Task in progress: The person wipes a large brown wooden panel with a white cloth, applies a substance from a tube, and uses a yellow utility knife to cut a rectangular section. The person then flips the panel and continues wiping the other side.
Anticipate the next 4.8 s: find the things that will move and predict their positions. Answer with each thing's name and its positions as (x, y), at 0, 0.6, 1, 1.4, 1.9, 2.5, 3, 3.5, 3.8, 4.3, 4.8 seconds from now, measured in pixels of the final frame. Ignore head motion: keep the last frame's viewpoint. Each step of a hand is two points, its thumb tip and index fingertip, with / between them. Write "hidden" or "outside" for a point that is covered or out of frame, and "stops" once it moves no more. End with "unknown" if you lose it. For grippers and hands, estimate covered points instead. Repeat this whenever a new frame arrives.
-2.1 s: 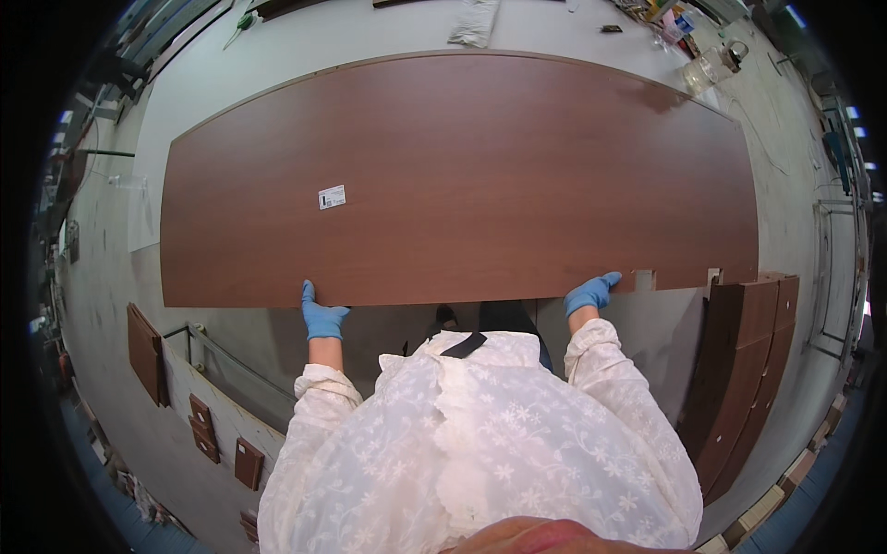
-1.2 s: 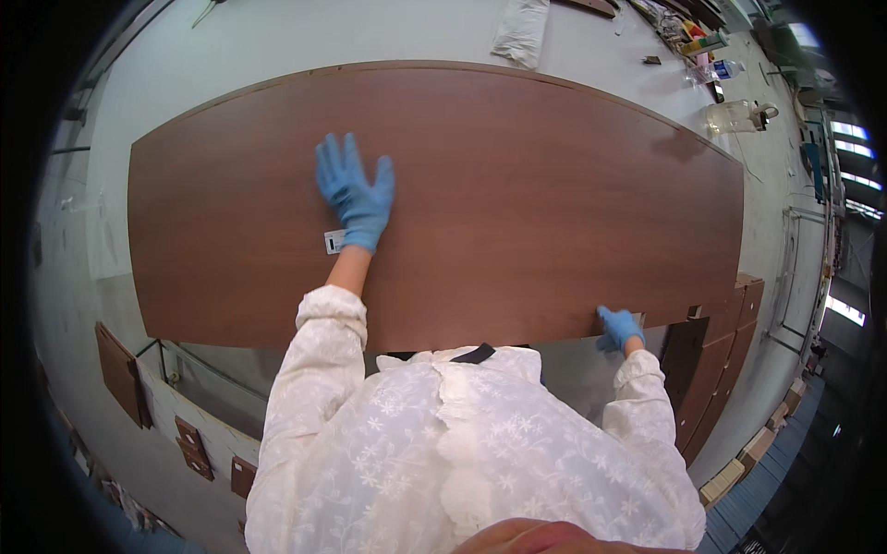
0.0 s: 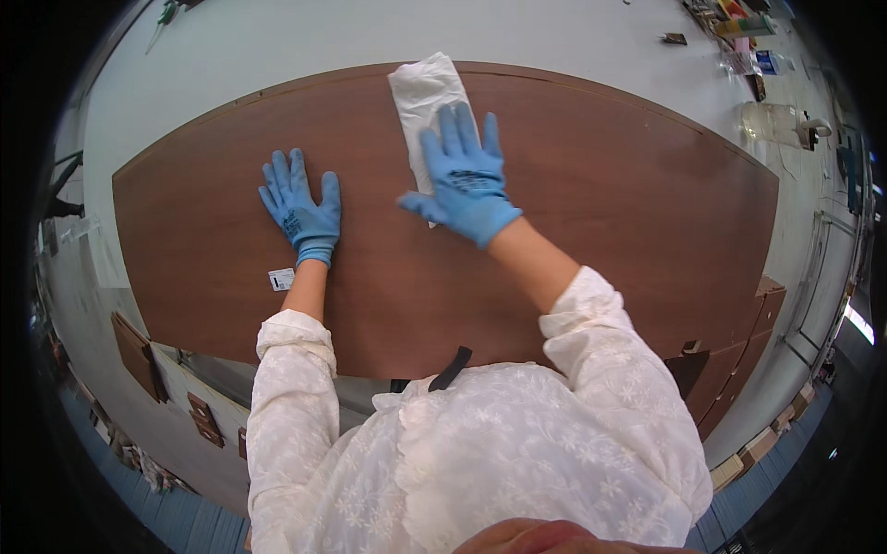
white cloth: (437, 132) (652, 159) (542, 227) (440, 276) (584, 288) (739, 320) (734, 324) (586, 259) (600, 221) (750, 291) (510, 262)
left hand: (331, 175)/(297, 150) (331, 172)/(298, 148) (325, 166)/(300, 142) (326, 157)/(296, 134) (390, 158)/(358, 126) (500, 156)/(469, 124) (510, 167)/(485, 131) (524, 170)/(499, 136) (497, 168)/(485, 137) (488, 159)/(465, 132) (439, 284)/(416, 276)
right hand: (407, 196)/(429, 129) (614, 142)/(644, 132) (515, 259)/(528, 234) (420, 311)/(425, 287) (551, 292)/(569, 270) (738, 308)/(747, 311) (745, 318)/(744, 318) (576, 289)/(573, 267) (578, 253)/(585, 223) (754, 288)/(758, 283) (505, 282)/(486, 264)

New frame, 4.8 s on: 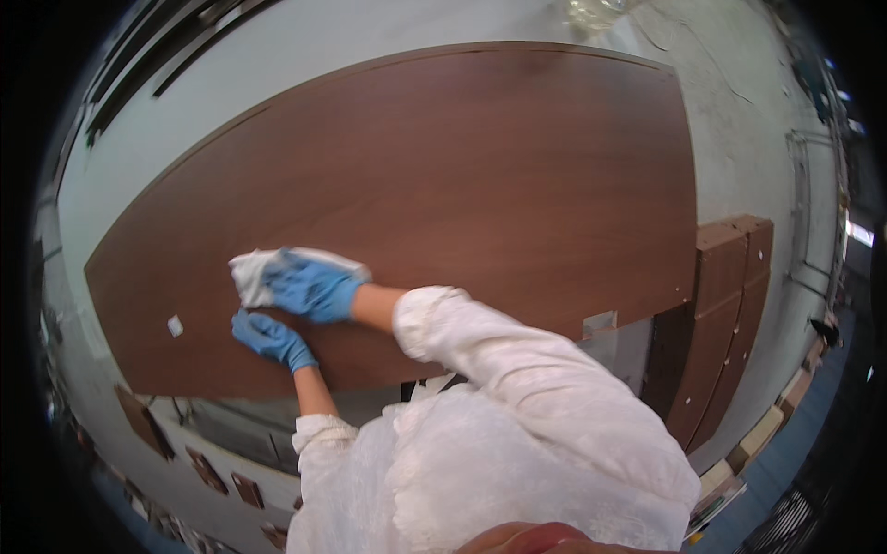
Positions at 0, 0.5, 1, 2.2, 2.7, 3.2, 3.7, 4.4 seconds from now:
white cloth: (287, 277) (537, 78) (723, 195) (233, 401) (270, 240) (228, 259) (151, 375) (175, 374)
left hand: (253, 309)/(243, 306) (249, 304)/(238, 311) (252, 300)/(238, 310) (274, 443)/(276, 436) (238, 393)/(242, 386) (239, 402)/(248, 401) (210, 422)/(218, 420) (200, 396)/(208, 394)
right hand: (285, 296)/(261, 284) (531, 81)/(523, 64) (738, 186)/(738, 180) (235, 392)/(228, 379) (273, 254)/(266, 220) (225, 272)/(221, 235) (163, 391)/(145, 378) (191, 398)/(170, 376)

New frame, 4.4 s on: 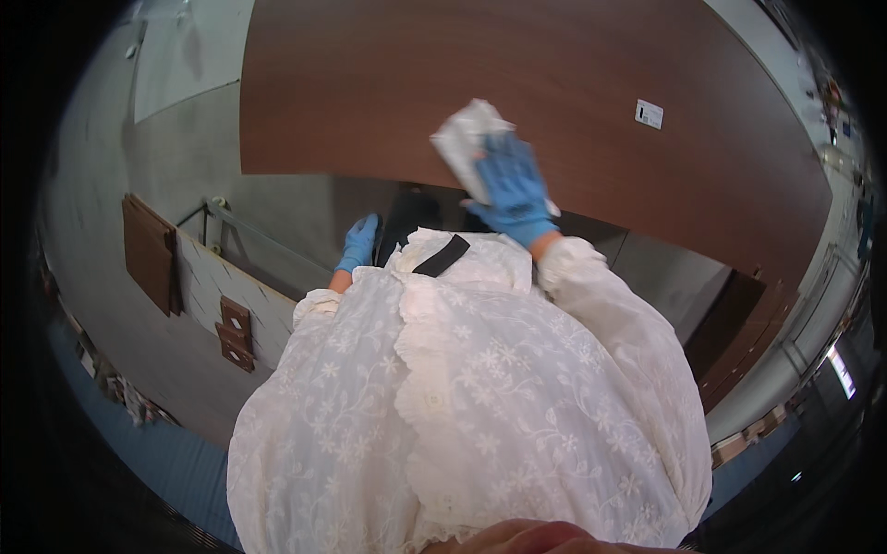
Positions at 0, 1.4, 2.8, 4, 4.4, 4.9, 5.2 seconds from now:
white cloth: (482, 155) (347, 133) (348, 132) (311, 128) (641, 210) (650, 186) (587, 98)
left hand: (372, 214)/(378, 217) (376, 85)/(362, 56) (376, 85)/(363, 57) (300, 106)/(302, 89) (318, 118)/(321, 100) (307, 143)/(313, 127) (299, 186)/(309, 166)
right hand: (468, 207)/(480, 152) (482, 180)/(491, 179) (491, 129)/(499, 136) (315, 147)/(317, 114) (637, 210)/(653, 207) (630, 178)/(664, 176) (555, 94)/(598, 82)

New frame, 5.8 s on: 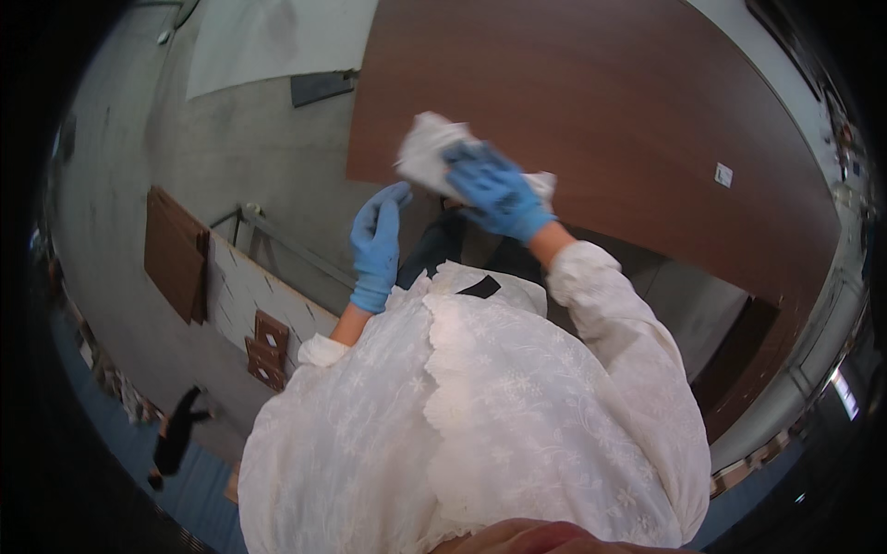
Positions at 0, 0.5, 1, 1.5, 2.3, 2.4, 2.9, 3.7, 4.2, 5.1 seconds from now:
white cloth: (462, 165) (387, 158) (525, 169) (469, 122) (721, 272) (720, 245) (315, 111) (693, 27) (283, 114) (746, 208)
left hand: (389, 204)/(400, 189) (365, 211)/(375, 194) (382, 180)/(402, 164) (381, 161)/(400, 147) (474, 126)/(479, 113) (478, 127)/(483, 109) (488, 156)/(493, 126) (466, 55)/(443, 22) (458, 62)/(435, 28) (704, 236)/(736, 191)
right hand: (467, 209)/(448, 170) (366, 180)/(343, 159) (515, 194)/(512, 167) (446, 144)/(459, 112) (730, 275)/(724, 268) (727, 241)/(724, 239) (315, 103)/(314, 97) (680, 15)/(683, 15) (288, 78)/(277, 85) (780, 242)/(776, 207)

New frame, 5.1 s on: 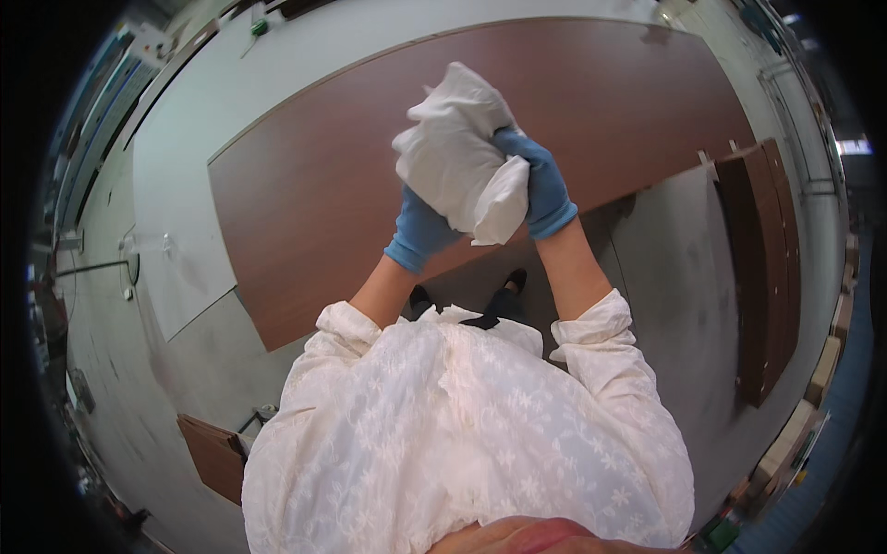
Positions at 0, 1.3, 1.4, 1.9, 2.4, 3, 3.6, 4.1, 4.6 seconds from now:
white cloth: (462, 152) (667, 150) (667, 140) (665, 69) (646, 54) (639, 222) (671, 38) (626, 53) (621, 57)
left hand: (479, 204)/(455, 149) (664, 123)/(658, 127) (654, 115)/(650, 119) (582, 88)/(570, 75) (577, 87)/(564, 78) (578, 75)/(569, 65) (589, 69)/(580, 66) (593, 70)/(576, 54) (594, 69)/(574, 54)
right hand: (499, 135)/(476, 120) (675, 154)/(669, 153) (680, 142)/(675, 141) (669, 86)/(674, 82) (650, 70)/(652, 68) (649, 207)/(628, 210) (681, 53)/(679, 49) (636, 56)/(634, 49) (624, 52)/(620, 41)

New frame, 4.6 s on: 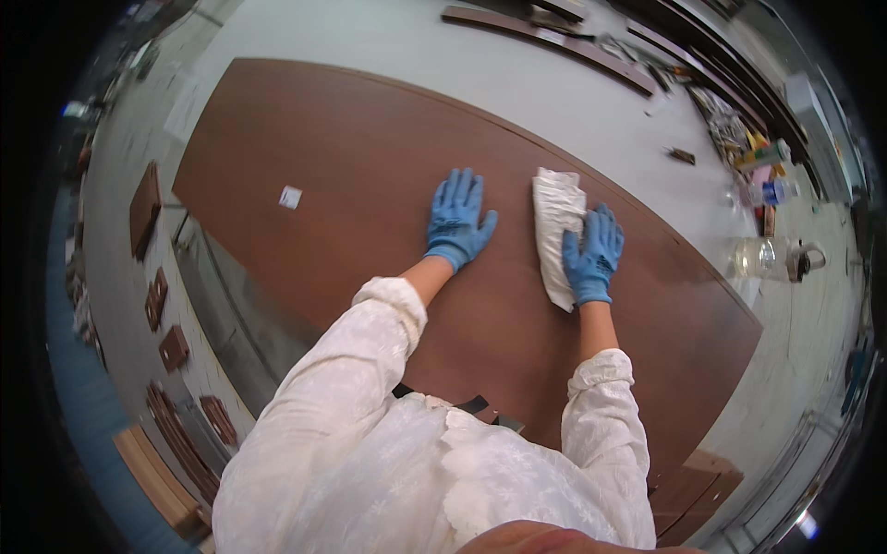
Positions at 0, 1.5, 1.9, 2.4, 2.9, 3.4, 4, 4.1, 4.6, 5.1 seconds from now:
white cloth: (560, 233) hidden hidden hidden hidden hidden hidden hidden (524, 269) (524, 269)
yellow utility knife: hidden (260, 485) (260, 485) (260, 485) (260, 485) (262, 478) (248, 484) (246, 488) (229, 475) (235, 440)
left hand: (491, 213)/(479, 176) (377, 467)/(389, 468) (316, 484)/(324, 483) (302, 492)/(307, 494) (272, 486)/(268, 488) (271, 481)/(270, 481) (254, 489)/(254, 481) (253, 493)/(252, 485) (245, 484)/(248, 478) (249, 452)/(255, 446)
right hand: (571, 231)/(591, 214) (309, 391)/(308, 380) (304, 411)/(310, 398) (278, 426)/(284, 421) (290, 433)/(295, 428) (297, 457)/(301, 449) (254, 482)/(259, 476) (251, 483)/(255, 476) (238, 477)/(235, 468) (244, 447)/(242, 427)

